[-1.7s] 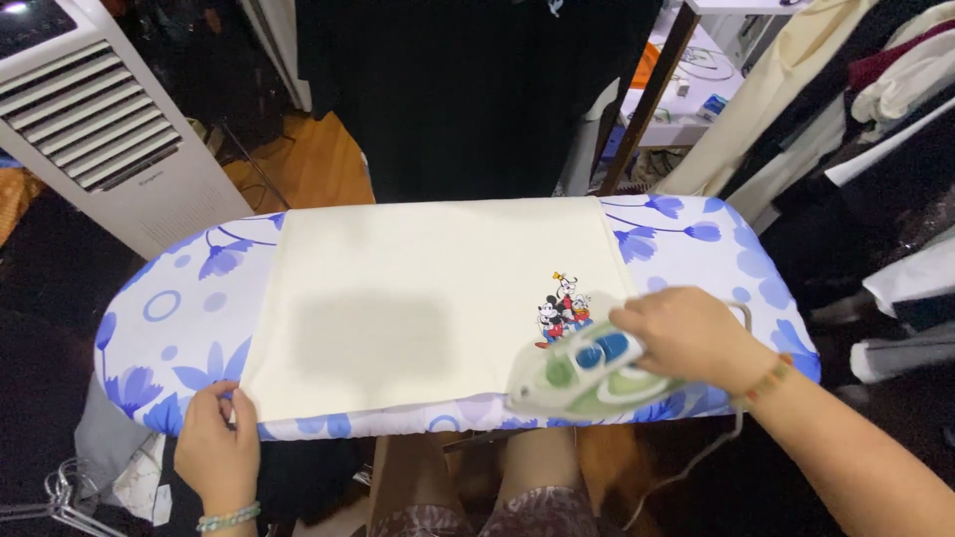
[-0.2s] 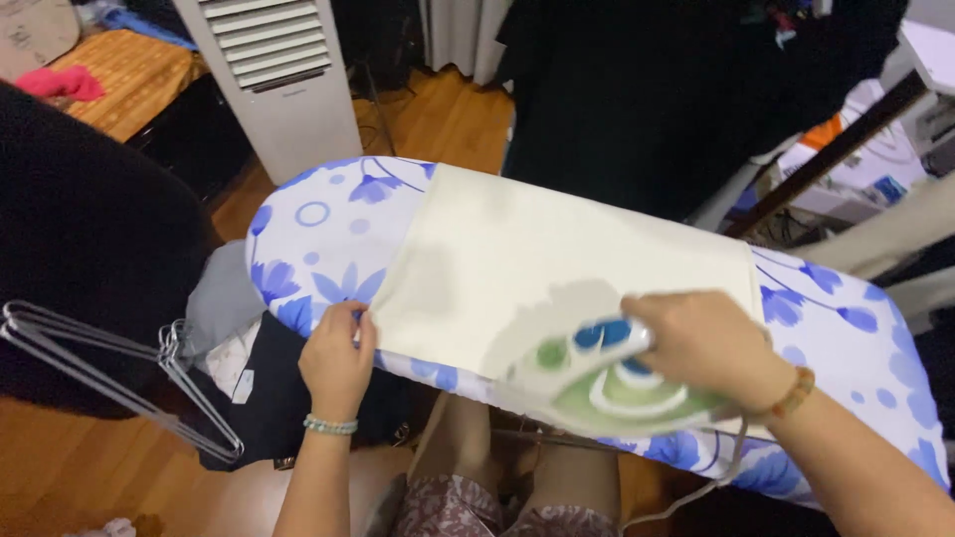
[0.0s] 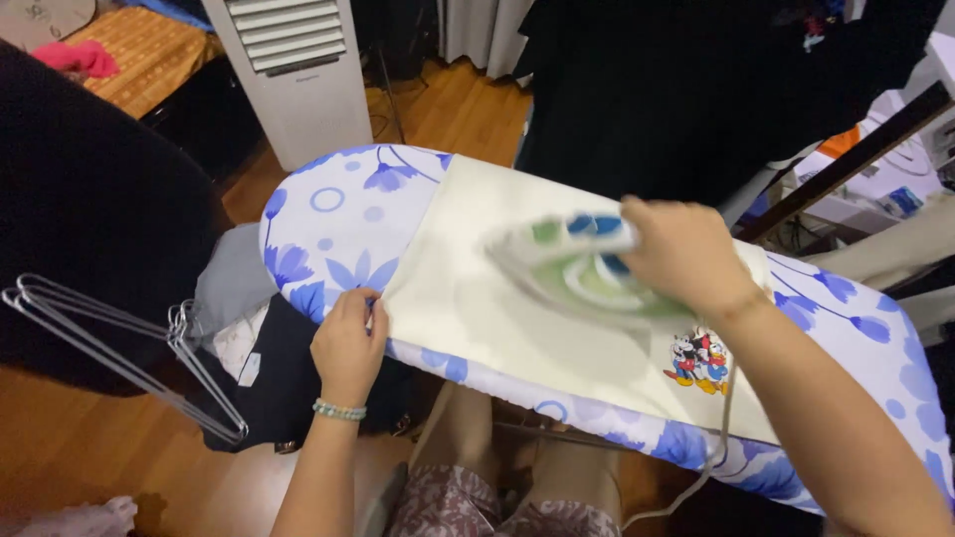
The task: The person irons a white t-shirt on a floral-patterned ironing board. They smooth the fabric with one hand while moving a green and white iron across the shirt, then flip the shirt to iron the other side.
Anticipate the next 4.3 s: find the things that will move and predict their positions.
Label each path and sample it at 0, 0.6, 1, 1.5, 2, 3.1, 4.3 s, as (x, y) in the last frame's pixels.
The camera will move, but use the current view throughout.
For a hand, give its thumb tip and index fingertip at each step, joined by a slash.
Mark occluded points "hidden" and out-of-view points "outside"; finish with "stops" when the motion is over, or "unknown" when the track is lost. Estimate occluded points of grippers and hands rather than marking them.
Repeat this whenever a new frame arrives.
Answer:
green and white steam iron: (594, 272) (542, 332) (553, 329) (487, 252) (462, 319) (465, 316) (477, 282)
white Mickey Mouse t-shirt: (555, 306) (582, 279) (577, 277) (586, 295) stops
left hand: (377, 302)/(375, 301) (376, 303)/(375, 303) (377, 302)/(375, 302) (359, 304)/(359, 294) (292, 333)/(295, 322) (373, 357)/(378, 337) (375, 347)/(381, 331)
right hand: (630, 254)/(625, 218) (581, 321)/(570, 286) (577, 302)/(560, 266) (516, 227)/(506, 199) (491, 301)/(475, 266) (498, 299)/(485, 260) (501, 260)/(487, 234)

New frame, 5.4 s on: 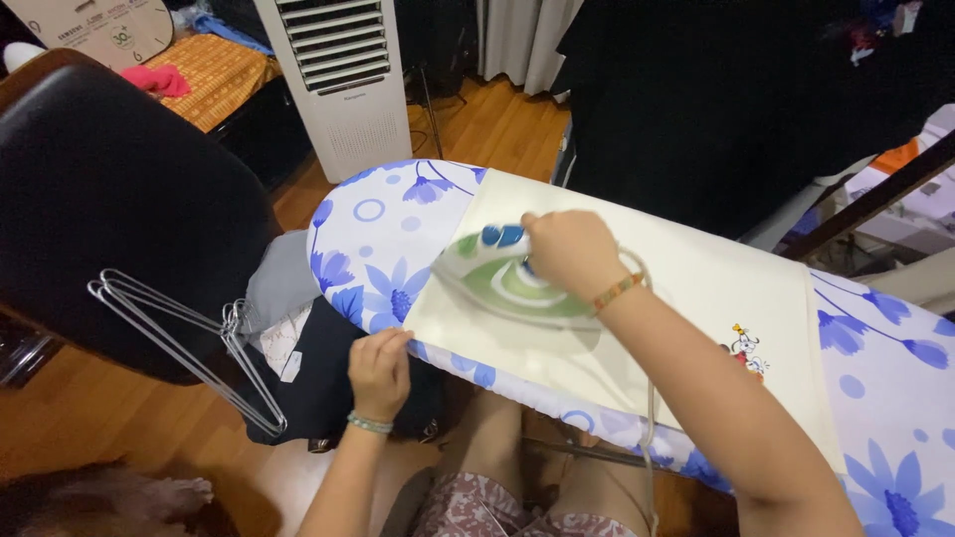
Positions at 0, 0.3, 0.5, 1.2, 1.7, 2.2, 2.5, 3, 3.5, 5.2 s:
green and white steam iron: (515, 276) (507, 335) (557, 315) (680, 376) (716, 432) outside outside outside stops
white Mickey Mouse t-shirt: (619, 306) (619, 306) (619, 306) (619, 306) (619, 306) (619, 306) (619, 306) (619, 306) (617, 310) (582, 345)
left hand: (400, 343)/(411, 334) (383, 293)/(394, 286) (457, 278)/(464, 254) (509, 298)/(504, 264) (508, 298)/(503, 263) (504, 304)/(503, 261) (503, 303)/(502, 261) (490, 289)/(466, 248) (451, 284)/(425, 283) (371, 475)/(368, 441)
right hand: (541, 250)/(532, 226) (539, 313)/(520, 279) (582, 293)/(569, 264) (722, 372)/(702, 329) (764, 437)/(740, 393) outside outside outside (791, 407)/(822, 429) outside

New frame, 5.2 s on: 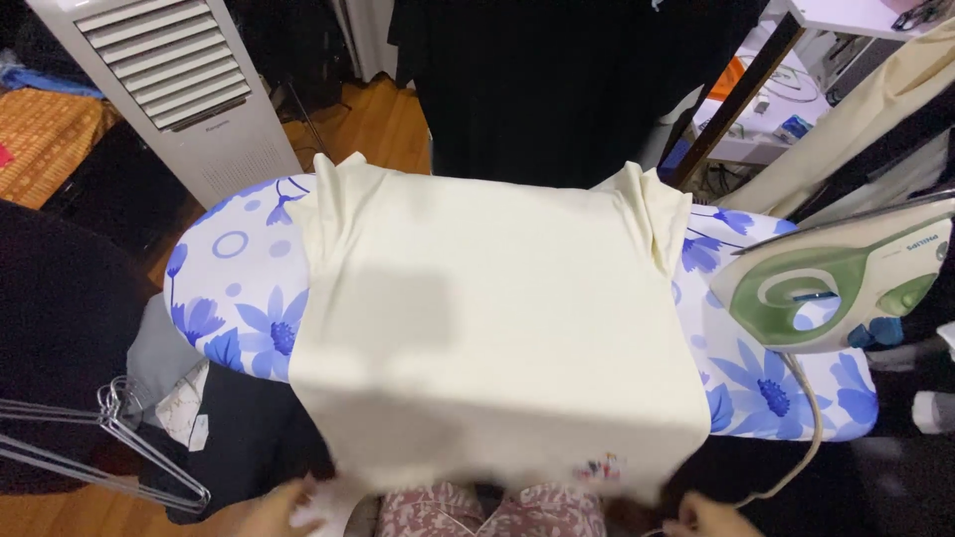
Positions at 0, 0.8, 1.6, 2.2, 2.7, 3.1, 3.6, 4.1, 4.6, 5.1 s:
white Mickey Mouse t-shirt: (495, 321) (492, 310) (491, 349) (485, 348) (505, 358) (533, 360) (534, 379) (514, 426) (484, 445) (504, 379)
left hand: (317, 512)/(308, 478) (325, 305)/(305, 297) (297, 416)/(272, 401) (379, 258)/(366, 229) (457, 310)/(448, 295) (515, 377)/(546, 377) (552, 288)/(559, 284) (398, 345)/(393, 357) (272, 410)/(245, 409) (300, 217)/(282, 250)
right hand: (664, 513)/(682, 509) (661, 325)/(673, 343) (677, 453)/(684, 461) (594, 330)/(596, 304) (554, 318)/(525, 322) (525, 372)/(517, 356) (556, 414)/(549, 392) (635, 415)/(632, 411) (783, 330)/(758, 322) (776, 232)/(776, 231)

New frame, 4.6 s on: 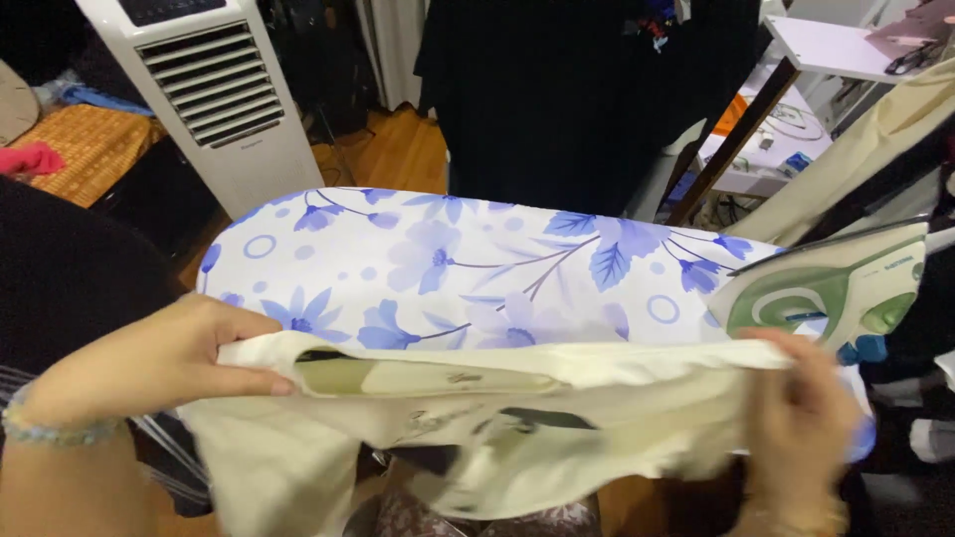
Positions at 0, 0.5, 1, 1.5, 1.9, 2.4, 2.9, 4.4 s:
white Mickey Mouse t-shirt: (485, 433) (506, 376) (505, 369) stops
white wire hanger: (128, 399) (128, 399) (128, 399) (128, 399) (128, 399) (70, 427) (73, 428) (109, 336)
left hand: (292, 391)/(268, 389) (330, 220)/(312, 249) (397, 231)/(380, 246) (404, 244)/(385, 253) (282, 238)/(278, 215) (193, 427)/(159, 448) (190, 446)/(169, 455) (146, 338)/(151, 347)
right hand: (774, 345)/(751, 336) (770, 255)/(771, 254) (653, 279)/(658, 281) (600, 317)/(603, 287) (545, 361)/(552, 317) (548, 363)/(556, 321) stops

